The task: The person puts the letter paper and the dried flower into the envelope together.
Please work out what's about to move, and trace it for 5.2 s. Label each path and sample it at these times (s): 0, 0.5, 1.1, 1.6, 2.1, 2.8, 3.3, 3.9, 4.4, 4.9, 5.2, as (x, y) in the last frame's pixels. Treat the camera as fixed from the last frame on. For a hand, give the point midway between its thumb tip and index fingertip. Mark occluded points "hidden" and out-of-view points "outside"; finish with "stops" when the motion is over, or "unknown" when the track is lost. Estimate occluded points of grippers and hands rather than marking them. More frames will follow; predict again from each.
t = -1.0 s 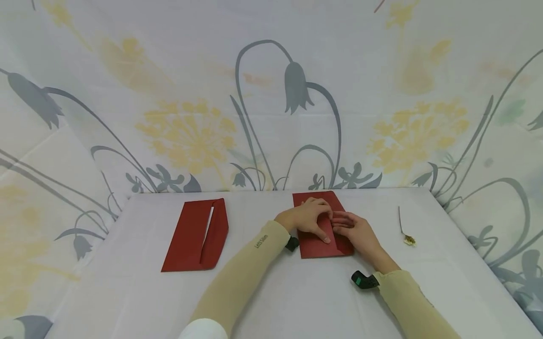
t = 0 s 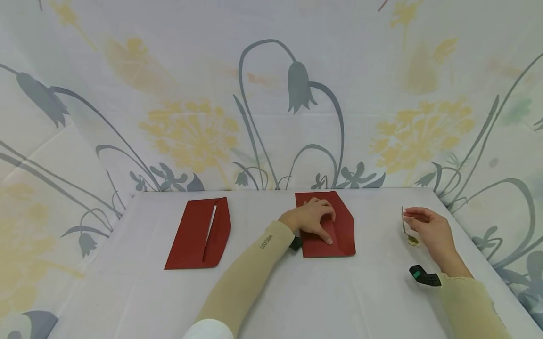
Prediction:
dried flower with thin stem: (406, 233) (406, 232) (402, 229) (404, 225) (405, 226) (397, 225) (370, 225) (346, 223) (337, 226) stops
right hand: (405, 212) (407, 219) (402, 225) (404, 222) (402, 222) (392, 221) (367, 223) (342, 217) (335, 215) stops

